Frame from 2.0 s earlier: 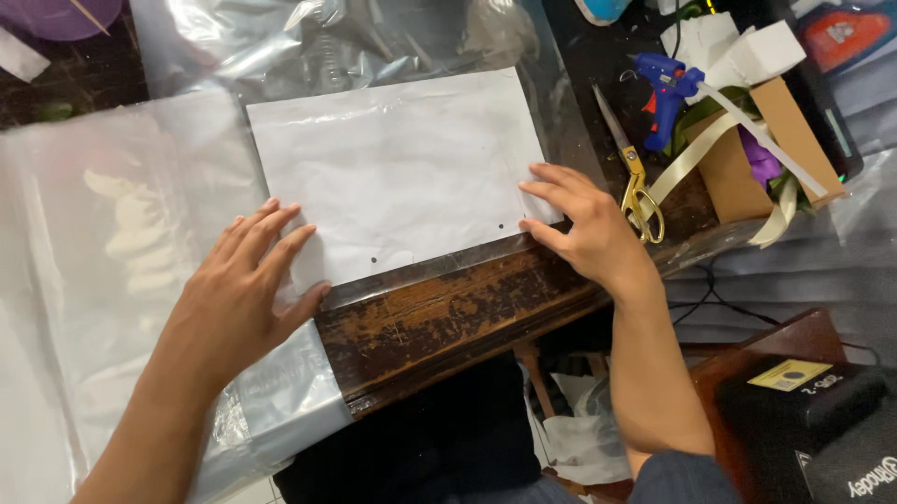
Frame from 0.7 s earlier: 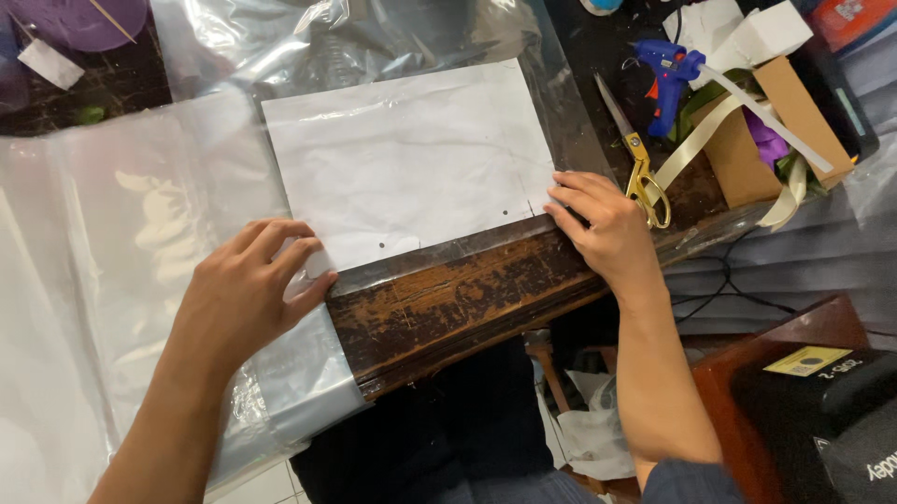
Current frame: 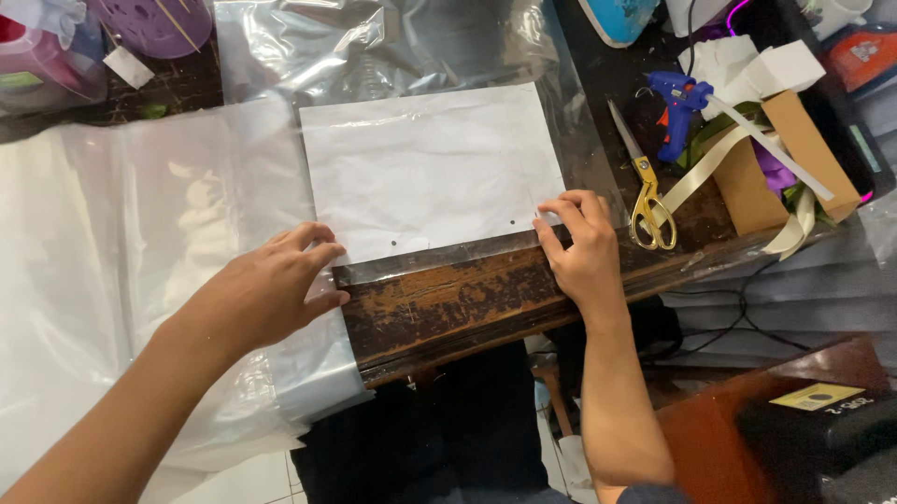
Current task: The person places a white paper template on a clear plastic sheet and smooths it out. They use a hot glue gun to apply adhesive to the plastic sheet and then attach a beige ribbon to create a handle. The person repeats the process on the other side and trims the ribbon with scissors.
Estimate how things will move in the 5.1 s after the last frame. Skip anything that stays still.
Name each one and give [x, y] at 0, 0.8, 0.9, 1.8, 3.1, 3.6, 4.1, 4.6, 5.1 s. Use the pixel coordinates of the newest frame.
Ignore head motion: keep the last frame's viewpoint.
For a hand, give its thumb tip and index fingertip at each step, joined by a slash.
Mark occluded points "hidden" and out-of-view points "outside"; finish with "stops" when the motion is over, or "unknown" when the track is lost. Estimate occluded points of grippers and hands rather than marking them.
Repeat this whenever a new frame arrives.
left hand: [339, 304]/[336, 267] [410, 205]/[384, 140] [409, 210]/[384, 144] [370, 267]/[359, 153] [323, 138]/[305, 106] [318, 134]/[304, 107] [317, 134]/[304, 111] [317, 131]/[300, 96] [318, 139]/[296, 87]
right hand: [537, 219]/[542, 210] [464, 183]/[475, 135] [477, 185]/[490, 134] [519, 194]/[529, 149] [537, 87]/[526, 82] [539, 88]/[524, 86] [537, 87]/[524, 85] [529, 91]/[527, 75] [534, 128]/[521, 102]

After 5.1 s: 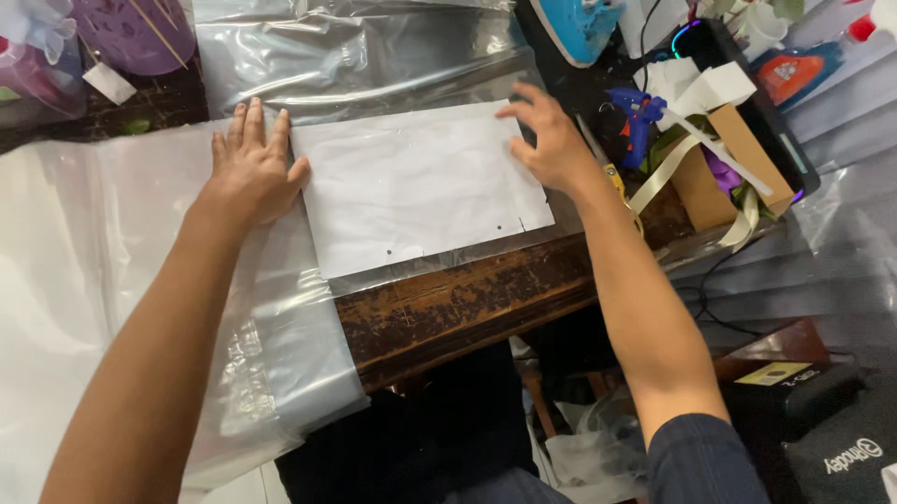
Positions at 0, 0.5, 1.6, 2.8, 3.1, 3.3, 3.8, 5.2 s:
blue hot glue gun: [638, 115] [643, 113] [447, 201] [506, 190] [501, 188] [499, 183] [445, 202] [439, 220]
left hand: [306, 156]/[282, 107] [327, 193]/[337, 182] [354, 248]/[348, 216] [520, 172]/[518, 156] [526, 160]/[527, 174] [530, 151]/[534, 140] [355, 255]/[359, 230] [355, 272]/[356, 234]
right hand: [512, 142]/[498, 119] [630, 148]/[657, 141] [437, 223]/[445, 217] [462, 198]/[505, 206] [462, 206]/[477, 192] [465, 201]/[505, 208] [440, 223]/[457, 219] [432, 243]/[450, 229]

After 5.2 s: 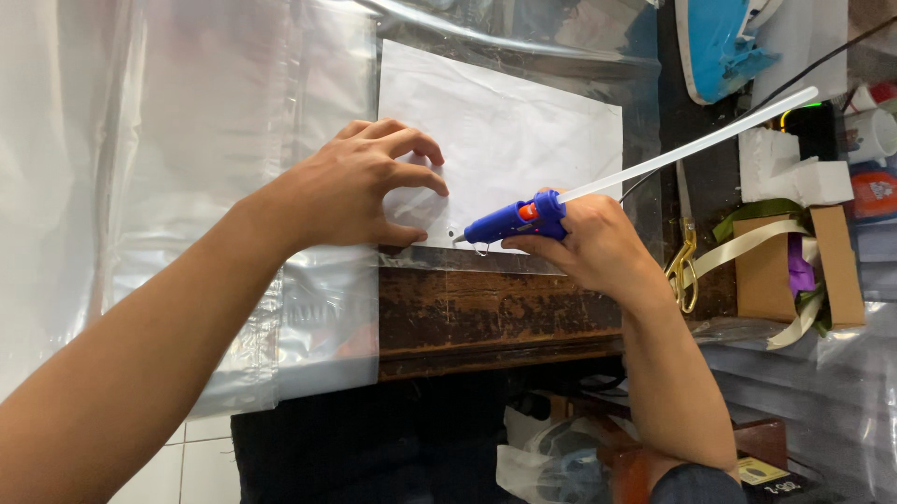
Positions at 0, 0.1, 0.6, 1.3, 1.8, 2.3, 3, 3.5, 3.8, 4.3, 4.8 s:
blue hot glue gun: [524, 218] [520, 216] [527, 212] [713, 227] [751, 227] [665, 248] [651, 250] [660, 258] [654, 249] [660, 261] [684, 254]
right hand: [511, 242]/[536, 235] [504, 240]/[533, 230] [511, 235]/[545, 230] [665, 237]/[677, 216] [858, 227]/[851, 165] [633, 259]/[640, 264] [619, 263]/[641, 279] [631, 270]/[660, 294] [625, 262]/[654, 282] [634, 276]/[645, 260] [758, 248]/[697, 200]

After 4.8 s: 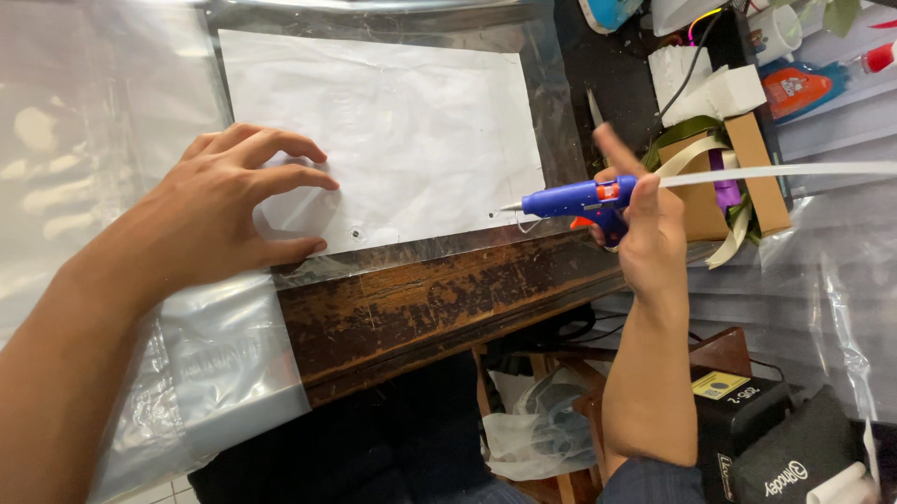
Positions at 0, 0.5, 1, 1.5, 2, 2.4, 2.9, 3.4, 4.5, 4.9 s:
blue hot glue gun: [590, 200] [570, 207] [574, 208] [573, 207] [606, 203] [654, 116] [625, 96] [644, 104] stops
beige satin ribbon: [677, 160] [677, 160] [677, 160] [677, 160] [677, 160] [677, 160] [677, 160] [677, 160] [685, 193] [660, 211]
beige satin ribbon: [732, 239] [732, 239] [732, 239] [732, 239] [732, 239] [732, 239] [732, 239] [732, 239] [762, 245] [731, 266]
left hand: [323, 255]/[338, 198] [324, 254]/[338, 197] [323, 254]/[337, 196] [323, 254]/[337, 197] [325, 249]/[339, 198] [326, 247]/[344, 195] [275, 193]/[280, 179] [266, 229]/[272, 180] [665, 299]/[662, 289] [702, 256]/[687, 258]
right hand: [657, 178]/[601, 137] [548, 226]/[582, 239] [553, 225]/[592, 243] [550, 226]/[593, 241] [582, 223]/[597, 218] [653, 121]/[640, 139] [615, 142]/[646, 128] [535, 202]/[532, 185] [758, 250]/[753, 244] [616, 313]/[607, 305]

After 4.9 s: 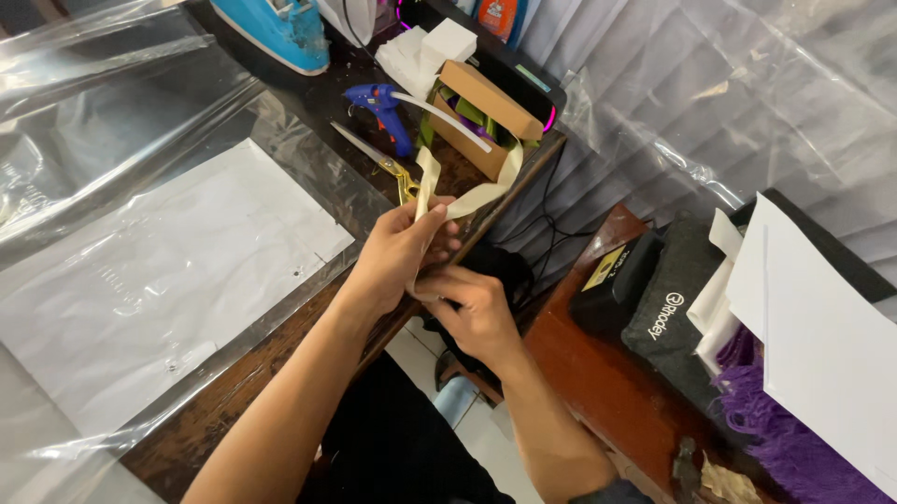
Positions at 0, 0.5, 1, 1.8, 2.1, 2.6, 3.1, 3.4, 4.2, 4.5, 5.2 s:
beige satin ribbon: [426, 185] [65, 302] outside [124, 368] [130, 352] [291, 325] [262, 319] [246, 361] [304, 373] [314, 382] [320, 379]
beige satin ribbon: [476, 197] [142, 441] outside outside stops
left hand: [446, 207]/[454, 210] [45, 327]/[139, 320] outside [22, 465]/outside outside [210, 431]/[246, 434] [44, 472]/[63, 468] outside [94, 437]/[92, 477] [98, 443]/[122, 471] [153, 426]/[157, 415]
right hand: [424, 290]/[405, 291] [234, 410]/[184, 360] outside [68, 444]/[74, 396] [163, 283]/[127, 297] [278, 280]/[238, 276] [355, 175]/[346, 164] [387, 237]/[367, 204] [306, 290]/[303, 285] [304, 309]/[292, 304] [332, 270]/[330, 254]

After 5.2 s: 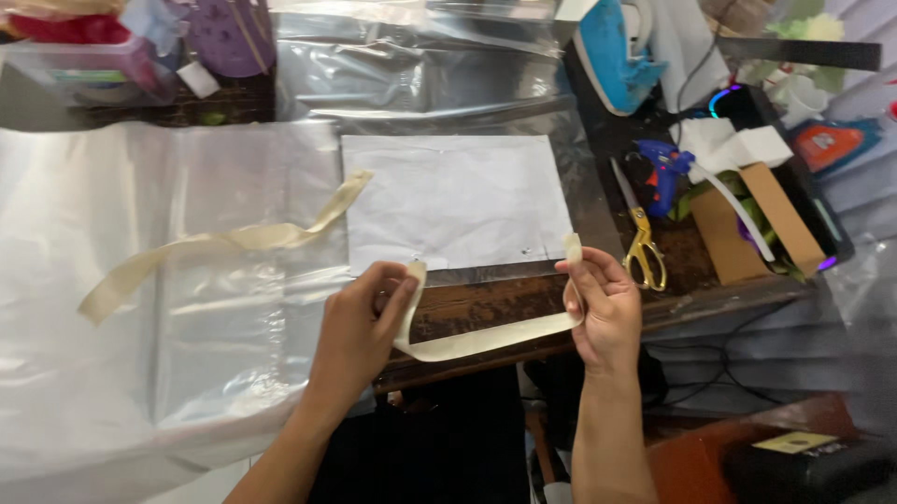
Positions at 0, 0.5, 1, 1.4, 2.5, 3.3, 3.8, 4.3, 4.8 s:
beige satin ribbon: [493, 337] [480, 338] [475, 338] [474, 338] [472, 338] stops
left hand: [417, 286]/[415, 281] [414, 279]/[406, 283] [408, 260]/[402, 262] stops
right hand: [573, 262]/[578, 249] [546, 261]/[551, 257] [539, 252]/[542, 251] [536, 257]/[540, 253] [534, 262]/[521, 248] [552, 267]/[521, 253] [561, 261]/[531, 241] [559, 263]/[521, 245] [539, 256]/[534, 236]

